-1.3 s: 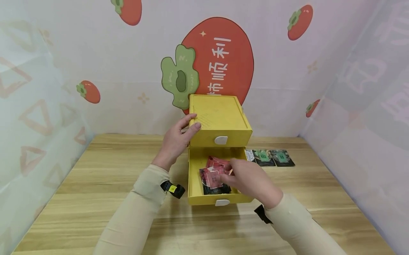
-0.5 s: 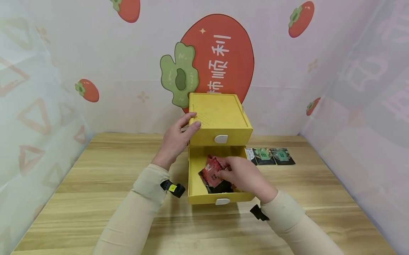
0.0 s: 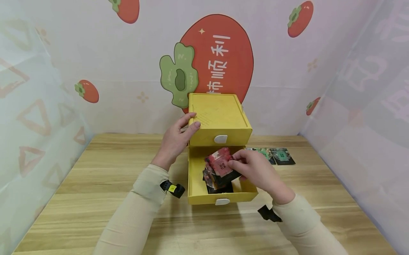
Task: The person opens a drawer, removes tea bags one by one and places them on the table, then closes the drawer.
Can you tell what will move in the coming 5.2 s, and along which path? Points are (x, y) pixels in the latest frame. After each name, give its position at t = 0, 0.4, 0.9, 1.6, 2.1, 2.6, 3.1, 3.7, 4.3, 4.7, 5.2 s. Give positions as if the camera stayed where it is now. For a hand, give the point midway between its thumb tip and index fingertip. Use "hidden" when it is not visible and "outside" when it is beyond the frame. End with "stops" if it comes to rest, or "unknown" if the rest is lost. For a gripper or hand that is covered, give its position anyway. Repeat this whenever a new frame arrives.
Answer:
pink and black tea bag: (222, 166) (245, 157) (272, 155) (255, 172) (256, 174) stops
right hand: (227, 166) (250, 157) (275, 156) (257, 177) (257, 181) (258, 181) (260, 180) (263, 173) (235, 170) (220, 184) (218, 183)

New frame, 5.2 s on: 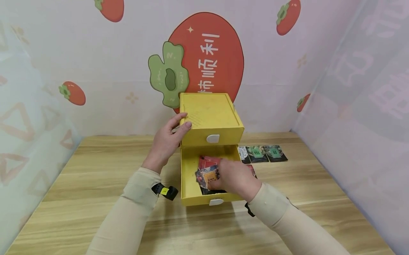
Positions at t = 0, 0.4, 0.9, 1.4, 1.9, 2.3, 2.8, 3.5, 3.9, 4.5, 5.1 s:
orange-label tea bag: (210, 178) (208, 179) (206, 177) (217, 163) (236, 152) (261, 145) (269, 159) (267, 168) (266, 170) stops
right hand: (211, 183) (210, 183) (212, 180) (222, 164) (241, 152) (268, 147) (273, 159) (269, 168) (270, 172) (272, 175) (272, 177)

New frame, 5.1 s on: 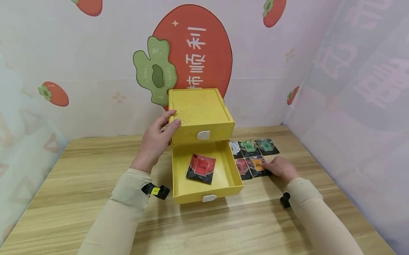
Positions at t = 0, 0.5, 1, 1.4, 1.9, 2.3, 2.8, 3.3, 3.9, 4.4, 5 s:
red and black tea bag: (201, 169) (201, 169) (201, 169) (201, 169) (201, 169) (201, 169) (199, 168) (198, 168) (196, 167) (194, 167) (199, 160)
right hand: (264, 171) (265, 170) (264, 161) (256, 155) (229, 155) (212, 163) (202, 170) (201, 170) (202, 167) (201, 168) (208, 167)

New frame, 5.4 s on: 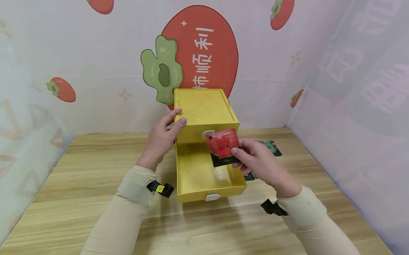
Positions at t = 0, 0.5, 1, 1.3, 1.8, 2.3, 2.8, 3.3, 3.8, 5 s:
red and black tea bag: (224, 147) (257, 133) (272, 142) (276, 150) (281, 160) (279, 165) (279, 165) (278, 165) (278, 165) hidden
right hand: (228, 151) (263, 137) (278, 142) (282, 149) (285, 161) (286, 168) (285, 170) (285, 169) (287, 168) (255, 146)

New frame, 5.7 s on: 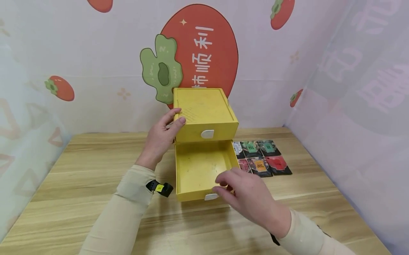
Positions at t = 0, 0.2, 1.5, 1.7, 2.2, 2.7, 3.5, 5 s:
yellow drawer with white handle: (208, 171) (208, 172) (207, 163) (207, 159) (206, 152) (204, 150) stops
right hand: (213, 189) (210, 196) (209, 181) (207, 176) (205, 161) (204, 153) (203, 150) (201, 165)

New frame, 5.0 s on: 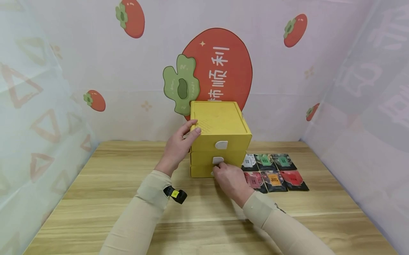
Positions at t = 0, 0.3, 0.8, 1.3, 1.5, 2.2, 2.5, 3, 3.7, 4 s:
yellow drawer with white handle: (215, 171) (215, 172) (215, 172) (216, 175) (216, 176) (216, 182) (217, 184) (218, 187) (219, 191) (219, 193)
right hand: (214, 173) (213, 172) (213, 173) (214, 179) (214, 182) (216, 191) (217, 196) (216, 203) (218, 213) (218, 215)

